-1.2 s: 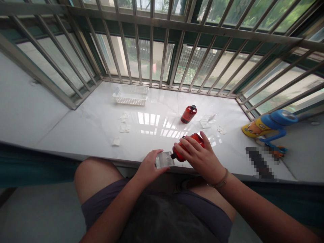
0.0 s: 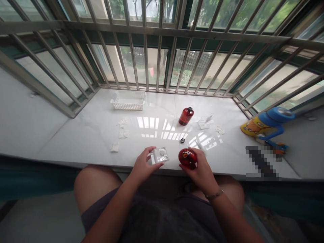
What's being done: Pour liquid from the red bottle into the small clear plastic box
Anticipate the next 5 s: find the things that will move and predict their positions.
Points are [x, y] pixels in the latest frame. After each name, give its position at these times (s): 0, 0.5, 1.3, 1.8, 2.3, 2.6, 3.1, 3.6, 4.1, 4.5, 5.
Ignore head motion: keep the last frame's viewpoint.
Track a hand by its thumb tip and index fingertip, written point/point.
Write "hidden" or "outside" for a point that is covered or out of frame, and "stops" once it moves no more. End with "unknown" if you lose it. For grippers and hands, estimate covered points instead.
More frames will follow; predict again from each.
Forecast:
red bottle: [188, 159] [188, 156] [185, 148] stops
small clear plastic box: [159, 156] [157, 143] [156, 143] [156, 143] [154, 147] [156, 153] stops
white pump top with tube: [199, 144] [199, 144] [204, 148] [213, 146] [171, 156] [166, 154] [158, 149] stops
left hand: [162, 163]/[156, 149] [158, 148]/[155, 137] [153, 147]/[147, 135] [158, 148]/[152, 136] [152, 151]/[150, 140] [155, 158]/[153, 144] stops
right hand: [183, 163]/[189, 148] [181, 163]/[191, 149] [203, 150]/[207, 146] [211, 148]/[212, 141] [173, 160]/[168, 152] [167, 157]/[162, 152] [160, 154]/[158, 148] [159, 160]/[165, 144] [159, 160]/[168, 147] [160, 157]/[170, 146] [157, 153]/[165, 145]

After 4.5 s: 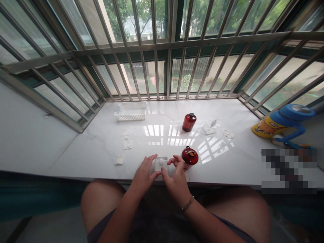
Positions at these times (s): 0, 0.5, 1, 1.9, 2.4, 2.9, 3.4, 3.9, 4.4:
red bottle: [189, 158] [189, 158] [189, 158] [188, 158] [159, 163] [166, 163] [171, 163] [174, 164] [175, 165]
small clear plastic box: [161, 166] [160, 166] [159, 171] [231, 142] [221, 140] stops
white pump top with tube: [161, 163] [160, 163] [158, 171] [235, 140] [226, 136] stops
small black bottle cap: [188, 148] [188, 148] [188, 148] [188, 148] [188, 148] [189, 148] [186, 152] [184, 160] [184, 162]
left hand: [157, 171]/[157, 156] [159, 170]/[157, 156] [153, 178]/[152, 162] [192, 169]/[182, 145] [164, 169]/[156, 154] [171, 171]/[162, 155] [175, 170]/[168, 153] [174, 171]/[173, 153] [178, 174]/[175, 156]
right hand: [164, 169]/[173, 156] [161, 164]/[168, 156] [159, 173]/[166, 171] [229, 140]/[248, 142] [223, 137]/[237, 134] [188, 151]/[190, 145] [187, 157]/[188, 146] [184, 164]/[184, 150] [181, 170]/[187, 152]

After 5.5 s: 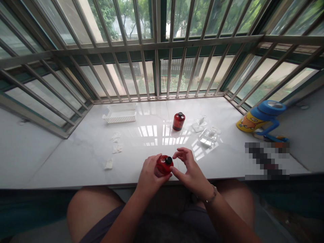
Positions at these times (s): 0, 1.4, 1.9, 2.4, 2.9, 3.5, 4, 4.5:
red bottle: [164, 166] [175, 165] [176, 174] [175, 137] [182, 134] stops
small black bottle cap: [169, 161] [180, 157] [176, 155] [177, 129] [185, 127] stops
left hand: [168, 172]/[162, 155] [179, 172]/[173, 154] [182, 175]/[177, 157] [182, 141]/[175, 129] [186, 140]/[176, 127] unknown
right hand: [172, 168]/[177, 151] [178, 161]/[187, 152] [193, 158]/[198, 157] [231, 179]/[230, 178] [231, 189]/[236, 181] [258, 179]/[258, 183] [198, 119]/[197, 118] [174, 115]/[177, 115]

